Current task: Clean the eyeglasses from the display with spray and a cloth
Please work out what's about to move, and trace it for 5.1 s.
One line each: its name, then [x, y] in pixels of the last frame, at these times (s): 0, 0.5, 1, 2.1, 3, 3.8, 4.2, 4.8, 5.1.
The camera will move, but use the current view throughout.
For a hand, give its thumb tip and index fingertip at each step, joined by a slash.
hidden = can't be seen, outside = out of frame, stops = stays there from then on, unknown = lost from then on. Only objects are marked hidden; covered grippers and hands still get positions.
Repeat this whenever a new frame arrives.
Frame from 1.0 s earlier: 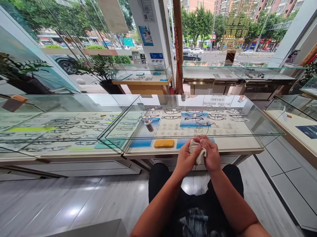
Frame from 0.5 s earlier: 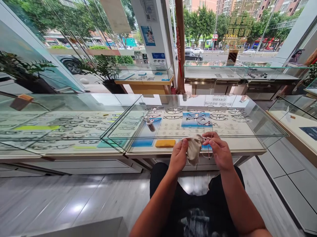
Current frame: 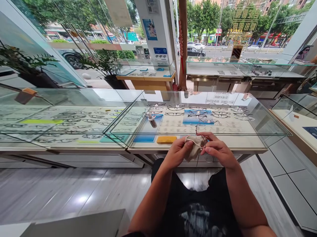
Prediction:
beige cleaning cloth: [194, 147] [195, 153] [193, 155] [193, 152] [190, 154] [195, 148] [193, 143] [180, 148] [184, 154]
red thin-framed eyeglasses: [198, 140] [197, 141] [195, 140] [194, 139] [193, 141] [201, 136] [204, 134] [204, 138] [202, 138]
left hand: [193, 141]/[195, 147] [200, 141]/[196, 144] [198, 135]/[193, 143] [190, 135]/[191, 144] [187, 132]/[188, 143] [183, 132]/[191, 138] [177, 133]/[182, 135] [181, 140]/[178, 144] [186, 141]/[183, 144]
right hand: [205, 148]/[200, 156] [199, 150]/[196, 157] [199, 149]/[197, 158] [198, 147]/[195, 156] [194, 149]/[190, 159] [205, 140]/[199, 150] [208, 139]/[201, 147] [208, 141]/[204, 150] [208, 143]/[205, 153]

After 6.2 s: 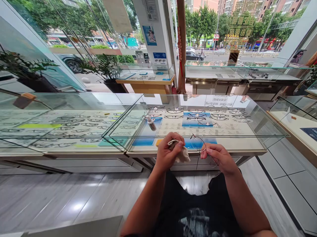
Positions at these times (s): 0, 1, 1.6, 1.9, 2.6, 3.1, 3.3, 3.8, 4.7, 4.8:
beige cleaning cloth: [180, 151] [179, 149] [174, 126] [162, 110] [169, 117] [176, 121] [177, 121] [179, 124] [175, 121] [175, 121]
red thin-framed eyeglasses: [199, 144] [195, 139] [201, 109] [201, 85] [202, 73] [204, 86] [204, 87] [206, 87] [201, 85] [200, 87]
left hand: [183, 140]/[180, 144] [197, 143]/[189, 132] [201, 120]/[184, 105] [193, 100]/[165, 76] [180, 84]/[162, 69] [187, 89]/[167, 80] [190, 92]/[168, 81] [187, 94]/[171, 84] [188, 97]/[165, 82] [189, 98]/[165, 82]
right hand: [206, 148]/[203, 159] [202, 139]/[201, 151] [204, 116]/[209, 127] [211, 104]/[222, 69] [224, 89]/[244, 62] [224, 96]/[235, 79] [225, 98]/[233, 83] [223, 100]/[234, 80] [219, 98]/[226, 80] [218, 99]/[225, 80]

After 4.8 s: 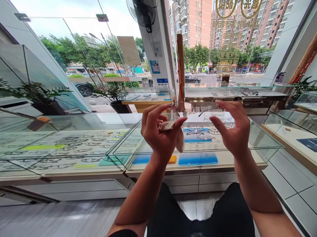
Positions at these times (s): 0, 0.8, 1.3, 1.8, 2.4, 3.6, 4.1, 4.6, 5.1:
beige cleaning cloth: [176, 135] [179, 135] [181, 139] [176, 135] [178, 138] [173, 135] [177, 146] [182, 156] [183, 158]
red thin-framed eyeglasses: [195, 109] [194, 108] [195, 108] [191, 112] [192, 110] [189, 115] [190, 128] [192, 137] [191, 138]
left hand: [187, 117]/[169, 106] [185, 113]/[172, 105] [184, 113]/[175, 108] [188, 116]/[173, 109] [184, 116]/[172, 107] [182, 122]/[164, 112] [187, 131]/[168, 122] [186, 141]/[171, 135] [189, 143]/[173, 136]
right hand: [210, 117]/[213, 103] [210, 115]/[211, 103] [208, 116]/[210, 104] [208, 117]/[208, 109] [206, 119]/[208, 107] [213, 115]/[209, 112] [212, 127]/[211, 126] [210, 138]/[211, 138] [210, 137]/[211, 137]

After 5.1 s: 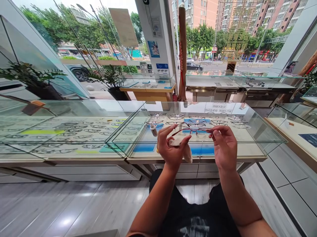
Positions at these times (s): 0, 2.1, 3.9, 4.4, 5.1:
beige cleaning cloth: [184, 149] [187, 178] hidden hidden [149, 174]
red thin-framed eyeglasses: [193, 130] [182, 141] [173, 133] [173, 130] [174, 127]
left hand: [190, 135]/[174, 126] [186, 140]/[191, 146] unknown
right hand: [214, 129]/[215, 129] [188, 144]/[185, 146] [178, 146]/[176, 144] [176, 142]/[175, 141] [181, 125]/[182, 127]

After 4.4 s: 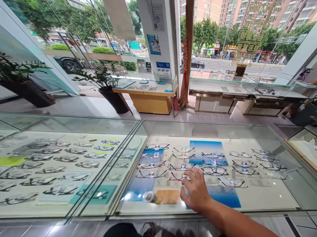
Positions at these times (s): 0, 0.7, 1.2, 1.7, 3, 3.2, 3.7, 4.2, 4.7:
beige cleaning cloth: hidden outside hidden hidden [165, 175] [164, 176] [164, 177] [150, 173] hidden
dark thin-framed eyeglasses: [180, 168] [180, 168] [181, 163] [178, 165] [177, 155] [176, 157] [178, 158] [179, 160] [184, 155]
small spray bottle: [150, 197] [150, 197] [155, 185] [122, 171] [114, 173] stops
right hand: [183, 186]/[182, 185] [189, 156]/[189, 156] [189, 152]/[189, 155] [193, 152]/[189, 151] [184, 146]/[180, 145] [184, 149]/[180, 147] [184, 147]/[186, 148] [188, 150]/[191, 151] [194, 142]/[195, 144]

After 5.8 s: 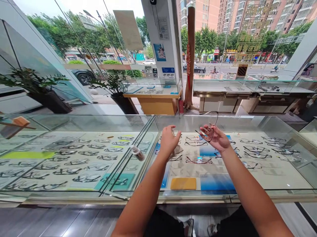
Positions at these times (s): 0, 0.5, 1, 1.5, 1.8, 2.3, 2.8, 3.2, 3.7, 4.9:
beige cleaning cloth: [176, 149] [172, 148] stops
dark thin-framed eyeglasses: [208, 130] [208, 129] [208, 129] [209, 129] [208, 131] [203, 133] [198, 136] [203, 133] [204, 131] [206, 131]
small spray bottle: [138, 153] [138, 153] [140, 133] [147, 98] [177, 123] [186, 135] [185, 135] [192, 140] [157, 120] [150, 127]
left hand: [179, 131]/[176, 126] [144, 143]/[120, 141] [147, 135]/[143, 136] [148, 99]/[147, 99] [185, 118]/[181, 127] [186, 124]/[185, 140] [192, 128]/[184, 139] [201, 137]/[187, 143] [160, 116]/[163, 123] [170, 135]/[167, 135]
right hand: [213, 126]/[211, 128] [212, 126]/[211, 128] [212, 126]/[211, 127] [211, 127]/[211, 127] [211, 129]/[210, 128] [202, 133]/[202, 135] [196, 139]/[198, 140] [202, 131]/[204, 133] [204, 129]/[205, 131] [204, 128]/[208, 131]

